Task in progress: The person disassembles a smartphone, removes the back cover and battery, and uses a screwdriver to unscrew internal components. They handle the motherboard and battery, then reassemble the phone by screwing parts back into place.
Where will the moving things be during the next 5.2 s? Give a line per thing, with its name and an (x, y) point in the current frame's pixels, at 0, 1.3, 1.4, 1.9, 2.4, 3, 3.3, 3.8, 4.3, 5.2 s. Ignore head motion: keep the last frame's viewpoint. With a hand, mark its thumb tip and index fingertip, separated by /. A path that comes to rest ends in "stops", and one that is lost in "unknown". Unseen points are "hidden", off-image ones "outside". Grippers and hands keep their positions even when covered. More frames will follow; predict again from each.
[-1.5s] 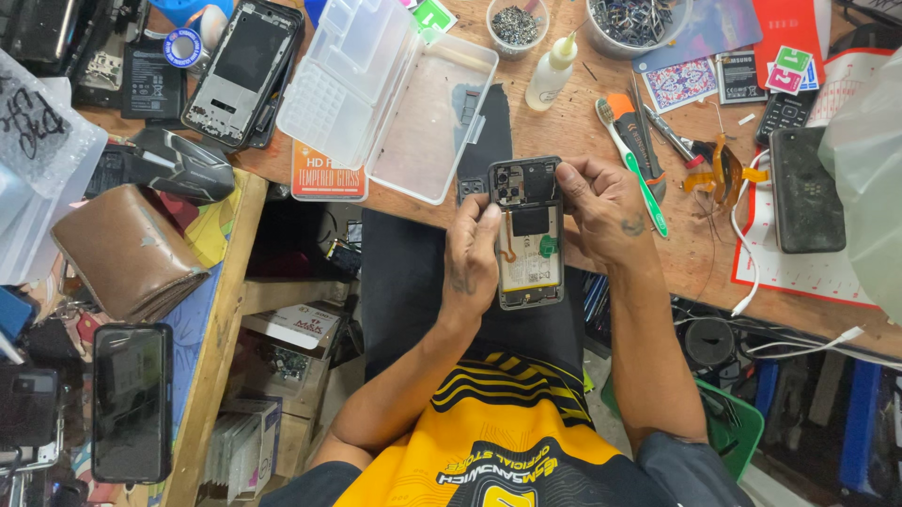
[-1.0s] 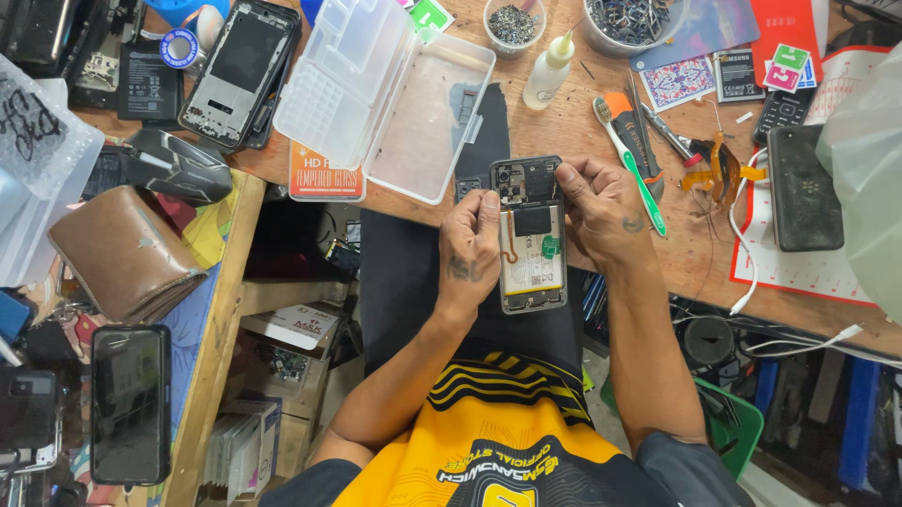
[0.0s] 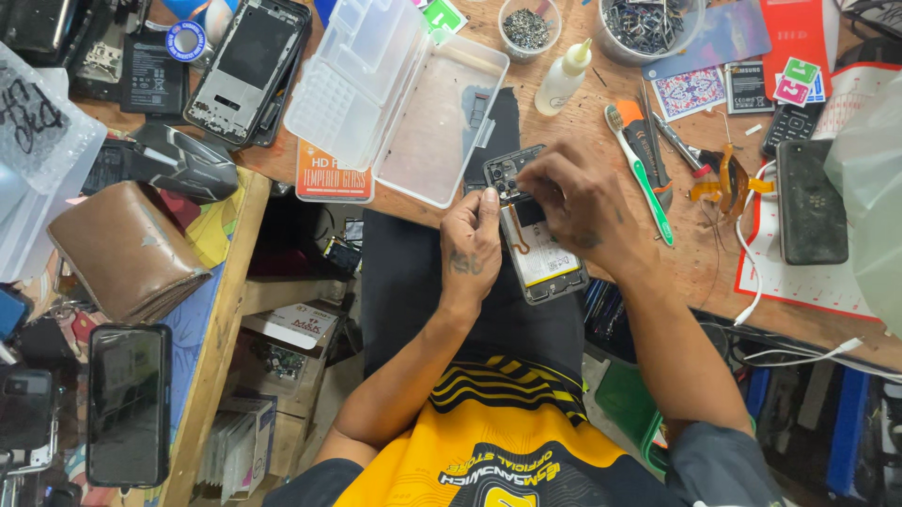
opened smartphone with exposed battery: (536, 225) (551, 237) (551, 234) (549, 238) (566, 227) (564, 209) (563, 204) (554, 204) (546, 207) (564, 193)
left hand: (492, 187)/(510, 213) (511, 186)/(529, 199) (506, 167)/(519, 196) (510, 166)/(515, 189) (502, 184)/(516, 199) (529, 192)/(515, 159) (533, 189)/(525, 182) (517, 191)/(507, 188) (510, 196)/(498, 193) (486, 195)/(486, 194)
right hand: (526, 183)/(527, 177) (534, 162)/(534, 166) (531, 162)/(534, 166) (532, 164)/(528, 171) (570, 152)/(558, 157) (594, 199)/(590, 187) (581, 210)/(583, 187) (579, 204)/(578, 185) (590, 204)/(588, 188) (656, 182)/(640, 164)

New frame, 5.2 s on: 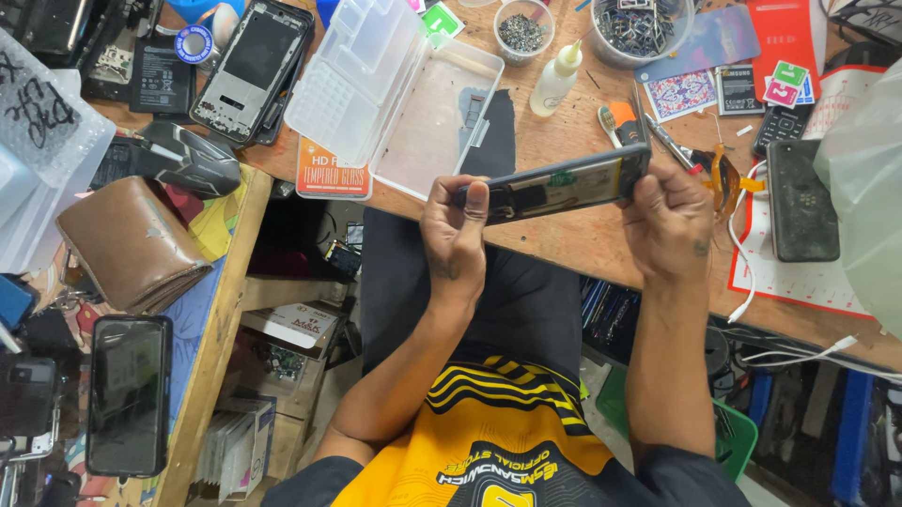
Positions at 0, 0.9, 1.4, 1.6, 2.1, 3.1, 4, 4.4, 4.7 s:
left hand: (480, 187)/(481, 187) (542, 151)/(553, 144) (564, 188)/(562, 159) (551, 173)/(545, 160) (521, 189)/(520, 181) (516, 196)/(504, 189) (503, 202)/(490, 195) (500, 204)/(489, 195) (460, 193)/(469, 185)
right hand: (646, 179)/(632, 161) (616, 182)/(621, 156) (590, 185)/(592, 163) (568, 190)/(573, 174) (567, 201)/(560, 180) (589, 212)/(596, 181) (625, 211)/(628, 189) (620, 203)/(626, 192) (648, 187)/(628, 152)

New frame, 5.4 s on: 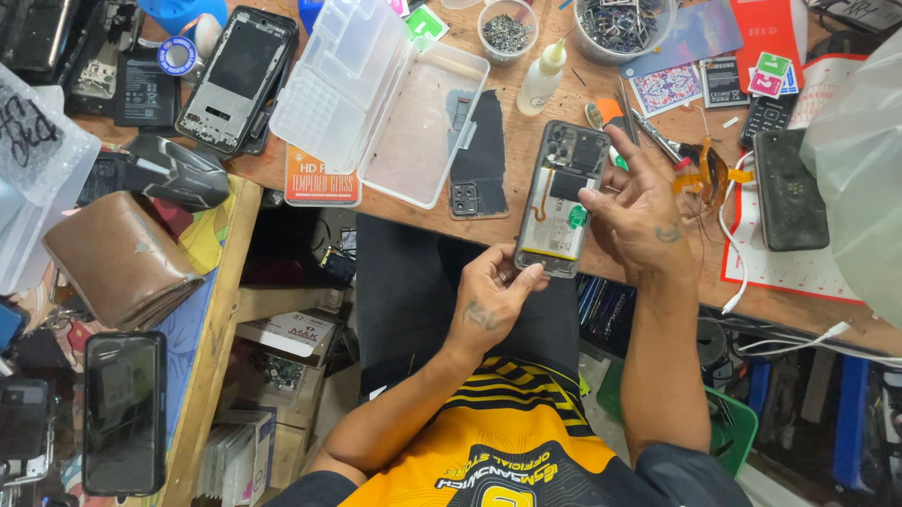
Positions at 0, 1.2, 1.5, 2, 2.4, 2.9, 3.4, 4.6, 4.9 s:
silver screwdriver with red cap: (658, 139) (658, 139) (658, 139) (656, 135) (673, 136) (616, 165) (594, 166) (628, 144) (633, 137)
left hand: (540, 264)/(541, 256) (520, 183)/(516, 182) (521, 171)/(515, 172) (527, 177)/(520, 179) (526, 183)/(521, 171) (516, 183)/(518, 168) (517, 182)/(517, 168) (535, 191)/(525, 151) (548, 208)/(545, 188)
right hand: (585, 199)/(607, 133) (562, 185)/(585, 143) (591, 160)/(597, 140) (668, 144)/(671, 127) (669, 142)/(684, 143) (630, 163)/(632, 151) (592, 167)/(630, 143) (608, 147)/(680, 97) (616, 140)/(669, 93)

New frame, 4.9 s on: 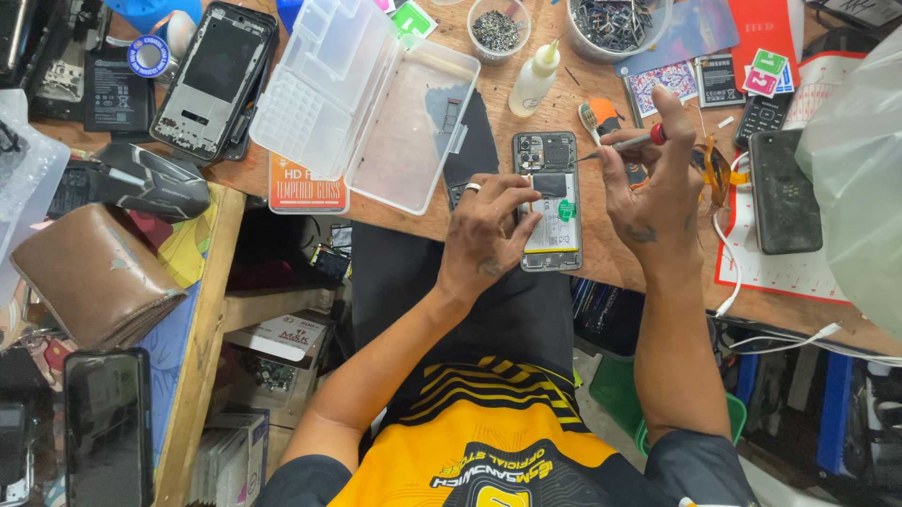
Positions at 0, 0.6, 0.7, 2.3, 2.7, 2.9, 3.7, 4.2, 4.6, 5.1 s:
silver screwdriver with red cap: (624, 145) (619, 143) (619, 143) (622, 148) (608, 151) (602, 150) (601, 146) stops
left hand: (538, 217)/(535, 197) (536, 217)/(532, 200) (536, 218)/(532, 200) (536, 218)/(530, 204) (535, 217)/(529, 204) (535, 218)/(529, 204) (536, 217)/(531, 205) (537, 218)/(530, 206) (535, 206)/(543, 181) (535, 202)/(550, 161)
right hand: (607, 147)/(661, 101) (600, 145)/(648, 93) (601, 145)/(650, 95) (603, 148)/(657, 101) (597, 144)/(620, 106) (584, 127)/(597, 106) (589, 127)/(604, 116) (574, 154)/(606, 121) (584, 148)/(612, 113) (590, 146)/(618, 110)

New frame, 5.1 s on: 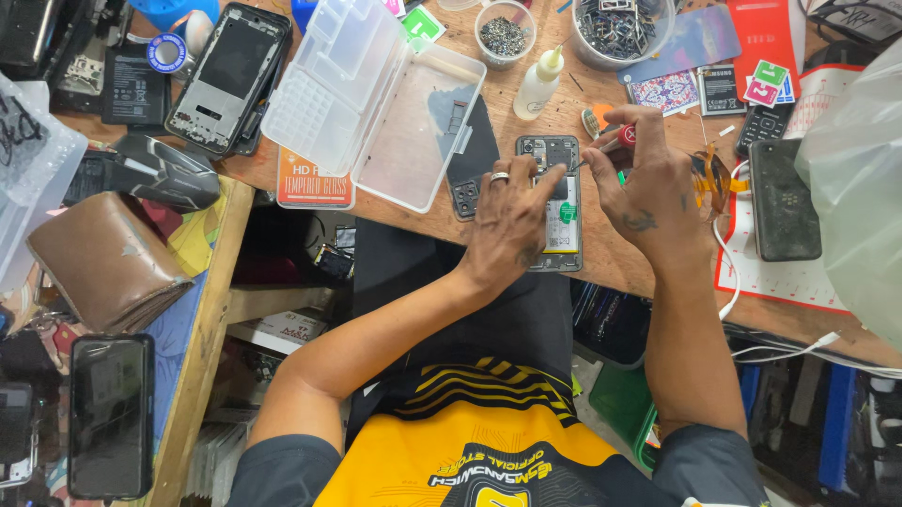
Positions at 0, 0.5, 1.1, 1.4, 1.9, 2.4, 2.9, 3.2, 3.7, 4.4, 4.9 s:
silver screwdriver with red cap: (607, 146) (587, 174) (573, 179) (569, 182) (567, 193) (570, 196) (561, 198) (566, 189) (566, 186) (608, 155) (589, 155)
left hand: (537, 203)/(553, 163) (543, 173)/(538, 168) (525, 180)/(533, 170) (524, 192)/(545, 164) (526, 197)/(547, 169) (526, 198)/(547, 165) (531, 206)/(547, 168) (525, 218)/(548, 164) (528, 205)/(548, 154) (522, 233)/(540, 192) (446, 134)/(445, 118)
right hand: (591, 149)/(618, 113) (578, 185)/(592, 164) (559, 197)/(573, 170) (563, 193)/(571, 165) (570, 199)/(571, 170) (574, 201)/(573, 172) (560, 203)/(557, 169) (564, 191)/(559, 169) (558, 200)/(566, 168) (601, 155)/(597, 148) (567, 158)/(604, 135)

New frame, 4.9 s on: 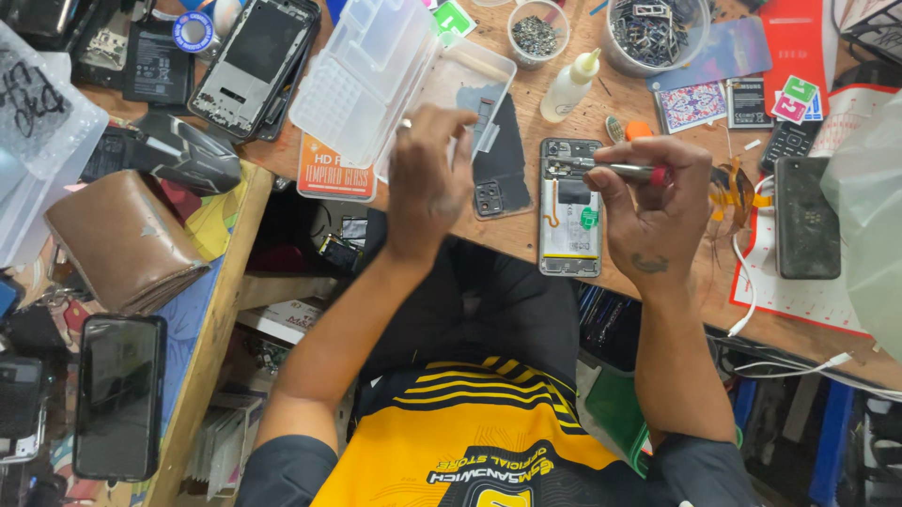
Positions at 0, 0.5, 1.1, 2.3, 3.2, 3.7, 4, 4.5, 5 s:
silver screwdriver with red cap: (620, 169) (608, 162) (636, 180) (637, 209) (637, 210) (648, 202) (652, 214) (658, 258) (648, 257)
left hand: (474, 137)/(475, 121) (473, 132)/(466, 128) (539, 174)/(532, 166) (545, 175)/(553, 192) (563, 191)/(558, 203) (579, 215)/(564, 209) (562, 199)/(564, 182) (583, 279)/(582, 253) (581, 279)/(581, 253)
right hand: (597, 170)/(638, 150) (591, 164)/(630, 141) (641, 181)/(688, 162) (636, 211)/(685, 194) (631, 205)/(679, 182) (623, 203)/(685, 161) (626, 213)/(690, 175) (635, 254)/(687, 214) (620, 256)/(664, 208)

